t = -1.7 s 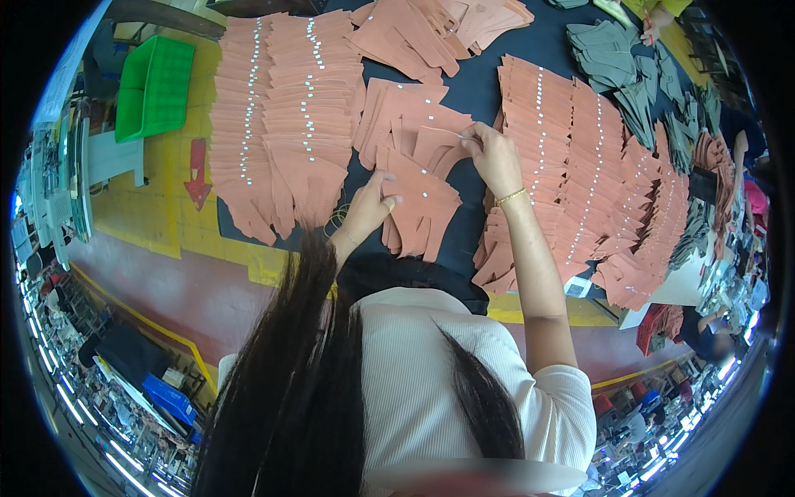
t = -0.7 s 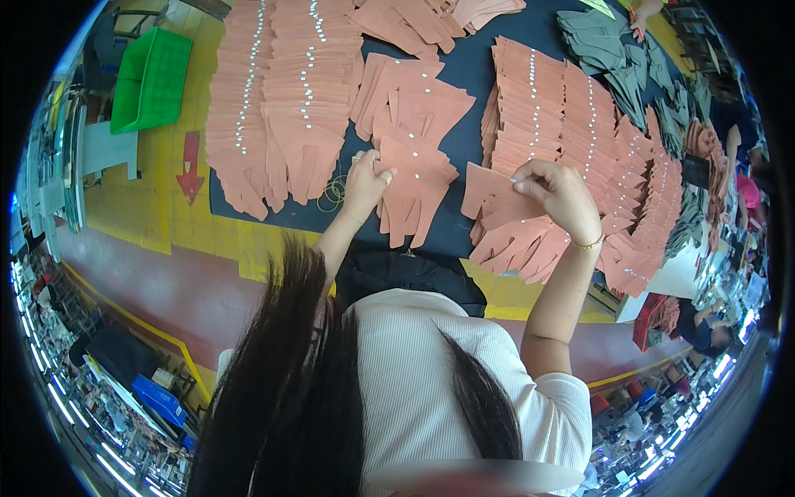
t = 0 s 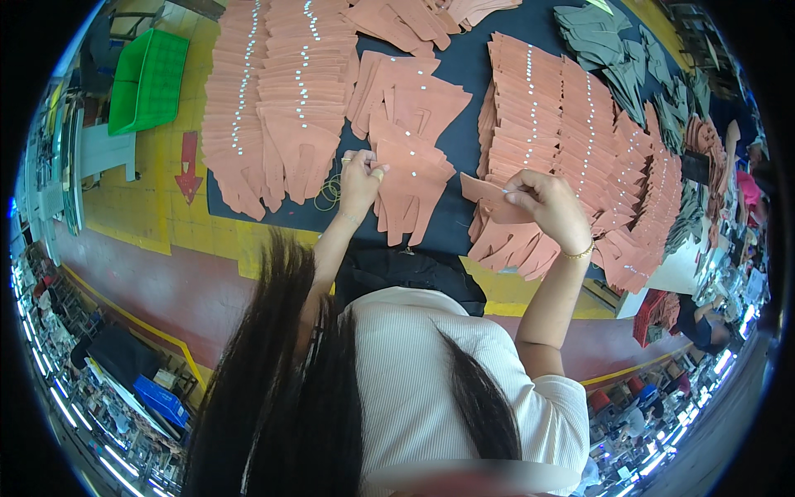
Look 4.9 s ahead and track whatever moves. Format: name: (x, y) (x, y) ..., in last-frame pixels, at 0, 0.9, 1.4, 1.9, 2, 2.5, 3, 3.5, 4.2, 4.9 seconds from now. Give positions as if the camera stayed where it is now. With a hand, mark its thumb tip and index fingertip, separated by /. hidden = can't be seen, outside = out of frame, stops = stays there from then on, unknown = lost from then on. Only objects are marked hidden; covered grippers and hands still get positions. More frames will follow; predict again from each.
pink U-shaped fabric piece: (497, 199) (495, 198) (493, 200) (491, 204) (491, 204) (490, 205) (490, 204) (485, 208) (480, 212) (474, 213)
left hand: (386, 167)/(375, 159) (377, 129)/(360, 116) (381, 151)/(373, 139) (383, 166)/(379, 159) (382, 160)/(377, 153) (382, 158)/(375, 152) (387, 159)/(376, 156) (384, 160)/(375, 156) (387, 171)/(384, 168) (387, 166)/(375, 160)
right hand: (511, 195)/(513, 190) (511, 197)/(513, 189) (507, 198)/(508, 191) (506, 201)/(508, 194) (505, 201)/(507, 195) (505, 203)/(507, 196) (504, 202)/(507, 197) (499, 208)/(502, 202) (496, 212)/(496, 204) (489, 214)/(490, 211)

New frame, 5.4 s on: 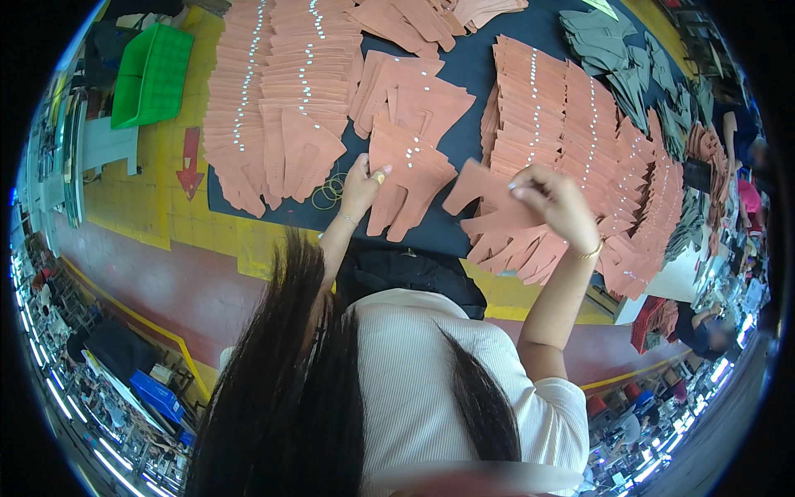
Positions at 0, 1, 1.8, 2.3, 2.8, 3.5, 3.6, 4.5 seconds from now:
pink U-shaped fabric piece: (432, 104) (422, 117) (494, 149) (529, 131) (529, 131) hidden hidden hidden
pink U-shaped fabric piece: hidden hidden (424, 103) (424, 103) (417, 111) (525, 143) (520, 142) (526, 131)
left hand: (388, 168)/(382, 162) (387, 180)/(381, 176) (387, 183)/(382, 177) (387, 183)/(382, 177) (388, 188)/(384, 180) (391, 186)/(389, 179) (390, 185)/(388, 179) (399, 188)/(397, 177)
right hand: (519, 193)/(518, 187) (440, 101)/(445, 95) (506, 146)/(508, 138) (457, 101)/(452, 83) (440, 105)/(441, 92) (556, 136)/(556, 132) (549, 140)/(553, 131) (437, 104)/(437, 93)

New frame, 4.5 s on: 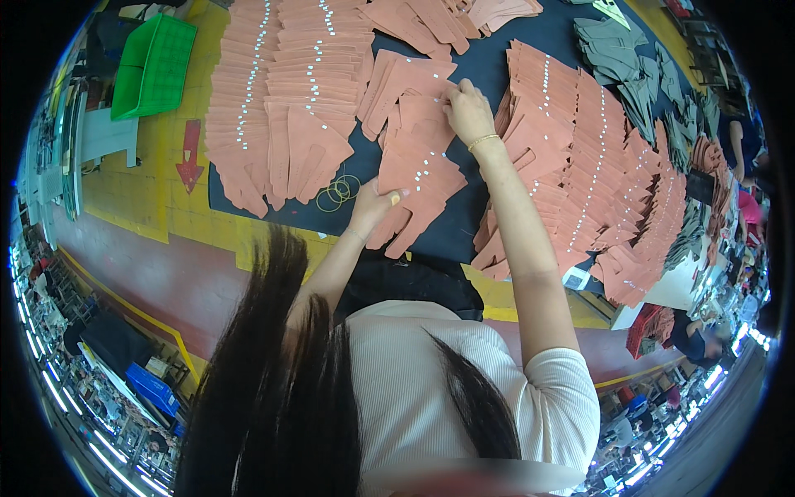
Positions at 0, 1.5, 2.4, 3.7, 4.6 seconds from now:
fanned stack of pink fabric pieces: (416, 189) (412, 186) (414, 185) (324, 203) (308, 195)
pink U-shaped fabric piece: (425, 117) (511, 197) (513, 199) (397, 190) (402, 179)
left hand: (406, 191)/(404, 180) (387, 191)/(381, 180) (397, 192)/(392, 184) (321, 207)/(311, 197) (291, 210)/(277, 201)
right hand: (447, 107)/(447, 96) (527, 195)/(529, 187) (531, 206)/(531, 196) (417, 182)/(418, 176) (423, 178)/(422, 173)

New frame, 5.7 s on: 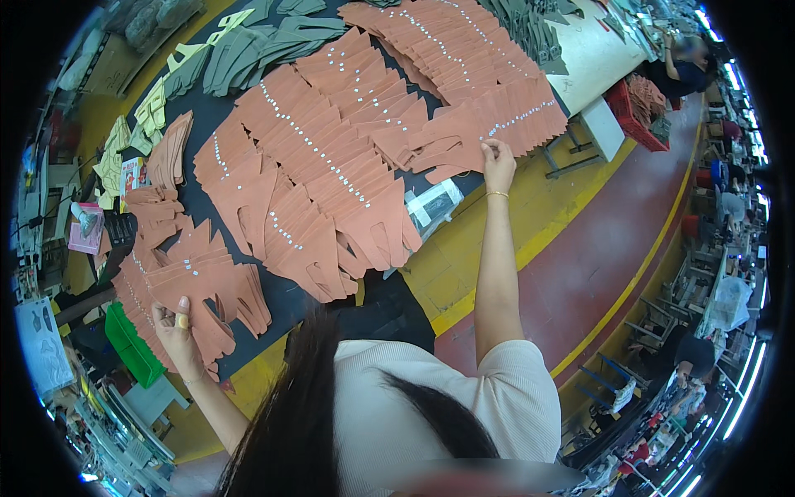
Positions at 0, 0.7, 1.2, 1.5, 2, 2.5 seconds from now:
fanned stack of pink fabric pieces: (193, 292) (195, 314) (219, 333) (256, 294) stops
left hand: (183, 299)/(175, 298) (188, 327)/(179, 328) (207, 343)/(206, 334) (236, 305)/(235, 300) (238, 302)/(234, 296) (237, 302)/(238, 294)
right hand: (484, 144)/(487, 143) (494, 143)/(505, 138) (503, 130)/(510, 127) (424, 125)/(428, 115) (287, 165)/(287, 155) (273, 176)/(272, 169)

